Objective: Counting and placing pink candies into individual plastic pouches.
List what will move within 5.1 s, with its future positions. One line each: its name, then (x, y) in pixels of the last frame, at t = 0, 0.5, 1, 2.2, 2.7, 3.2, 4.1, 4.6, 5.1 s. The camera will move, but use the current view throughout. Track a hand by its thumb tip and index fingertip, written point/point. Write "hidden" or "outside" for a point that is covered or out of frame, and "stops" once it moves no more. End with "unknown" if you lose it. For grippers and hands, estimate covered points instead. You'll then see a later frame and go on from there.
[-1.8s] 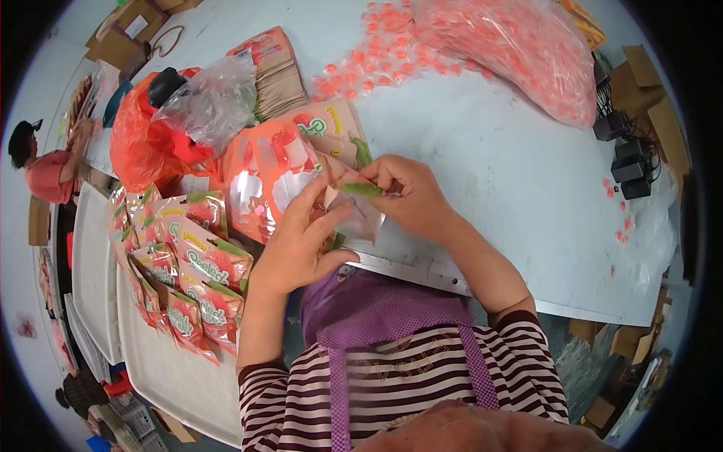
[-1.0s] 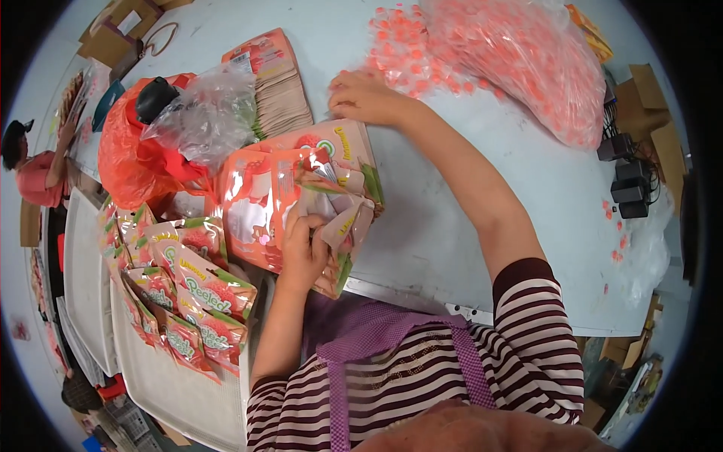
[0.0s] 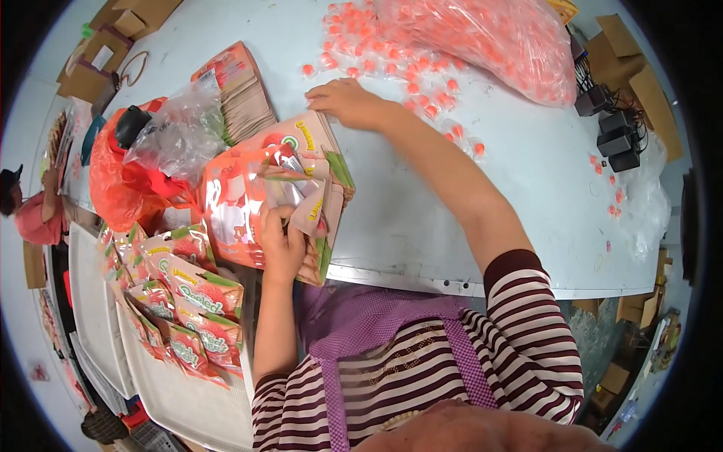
handful of wrapped pink candies: (432, 107) (432, 107) (432, 107) (410, 142) (401, 173) (404, 176) (417, 182) (414, 180) (421, 172)
right hand: (328, 111)/(316, 111) (453, 127)/(444, 118) (448, 191)/(444, 172) (415, 180)/(410, 159) (396, 186)/(389, 165) (391, 171)/(385, 149) (389, 118)/(401, 89) (404, 161)/(399, 133) (437, 114)/(438, 96)

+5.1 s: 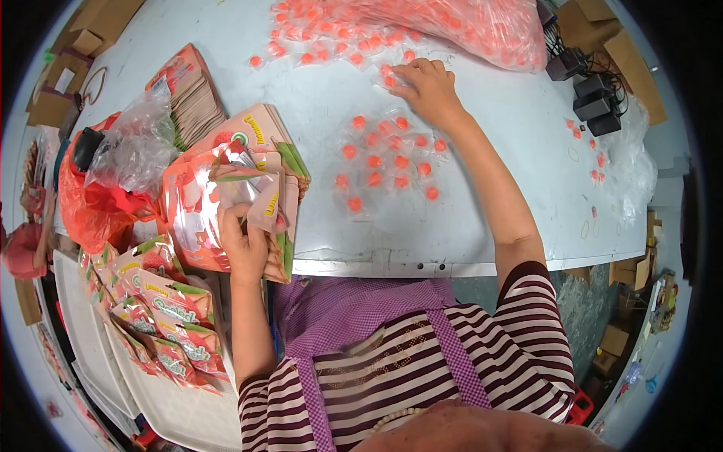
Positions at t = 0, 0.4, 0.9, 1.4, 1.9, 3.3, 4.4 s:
pink printed candy pouch: (239, 200) (237, 200) (239, 205) (281, 201) (332, 198) (349, 205) (327, 217)
handful of wrapped pink candies: (386, 153) (386, 153) (372, 155) (376, 163) (378, 144) (350, 192) (325, 212)
left hand: (252, 216)/(249, 212) (252, 214)/(249, 212) (257, 217)/(253, 209) (302, 215)/(286, 207) (363, 194)/(354, 182) (348, 222)/(340, 219) (306, 242)/(302, 243)
right hand: (396, 90)/(396, 72) (385, 107)/(382, 89) (356, 170)/(343, 129) (357, 155)/(366, 151) (382, 120)/(369, 121) (433, 304)/(404, 220) (531, 150)/(498, 125)

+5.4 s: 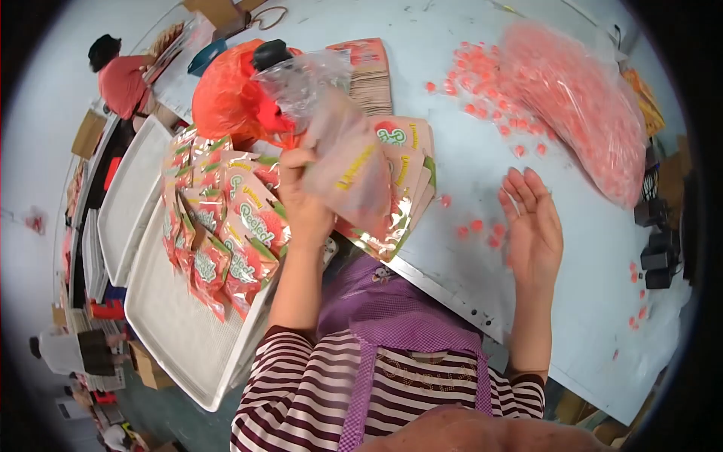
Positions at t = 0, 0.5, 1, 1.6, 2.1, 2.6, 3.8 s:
pink printed candy pouch: (348, 167) (287, 241) (307, 281) (303, 276) (308, 275) (309, 274) (324, 275)
handful of wrapped pink candies: hidden hidden (311, 287) (307, 283) (311, 281) (312, 279) (328, 275)
left hand: (329, 173)/(312, 160) (245, 240)/(245, 235) (280, 293)/(287, 290) (277, 294)/(287, 288) (281, 295)/(292, 288) (287, 296)/(292, 287) (304, 297)/(303, 288)
right hand: (548, 195)/(522, 169) (444, 117)/(397, 117) (383, 104)/(329, 116) (346, 118)/(300, 130) (370, 127)/(319, 133) (367, 130)/(320, 136) (365, 139)/(319, 142)

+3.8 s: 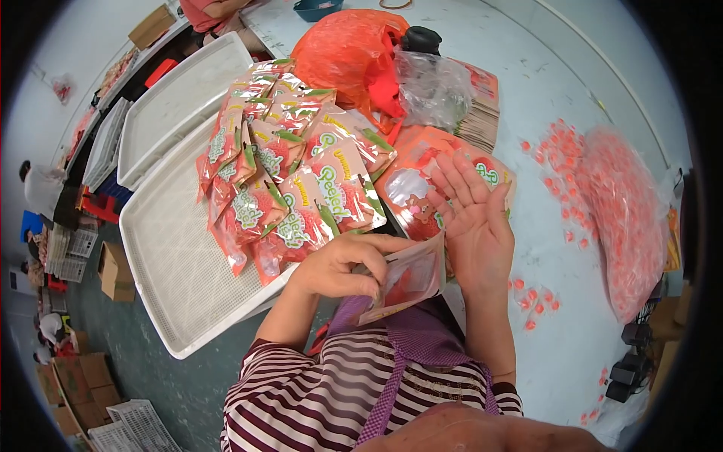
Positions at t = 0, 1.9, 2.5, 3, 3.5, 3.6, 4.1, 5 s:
pink printed candy pouch: (407, 280) (369, 256) (368, 238) (362, 236) (361, 241) (357, 239) (382, 244) (381, 244)
left hand: (378, 294)/(377, 284) (349, 258)/(345, 254) (337, 200)/(323, 202) (333, 204)/(317, 193) (332, 203)/(325, 188) (326, 202)/(316, 179) (352, 220)/(348, 207) (350, 217)/(343, 217)
right hand: (506, 182)/(457, 156) (609, 294)/(573, 279) (538, 327)/(558, 312) (540, 313)/(544, 297) (519, 309)/(531, 292) (514, 308)/(526, 291) (499, 273)/(509, 259) (523, 251)/(529, 239)

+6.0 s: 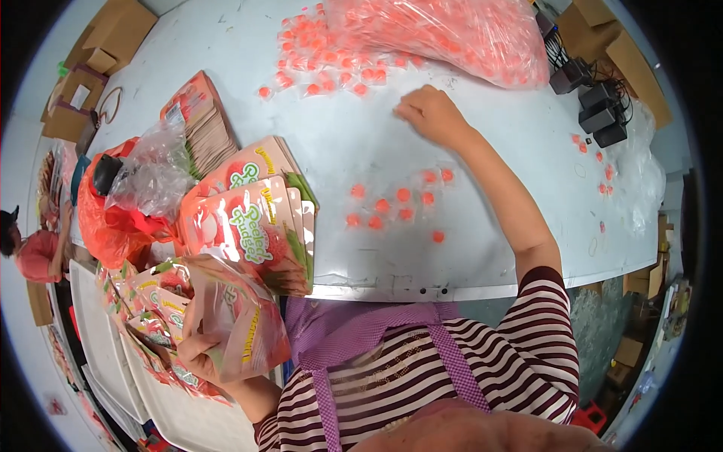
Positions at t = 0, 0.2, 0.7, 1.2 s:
wrapped pink candy: (399, 112) (420, 143) (420, 143) hidden
left hand: (219, 330)/(207, 334) (238, 319)/(218, 329) (237, 327)/(216, 328) (245, 325)/(223, 330)
right hand: (402, 111)/(400, 100) (381, 87)/(378, 74) (386, 94)/(382, 77) (357, 95)/(368, 77)

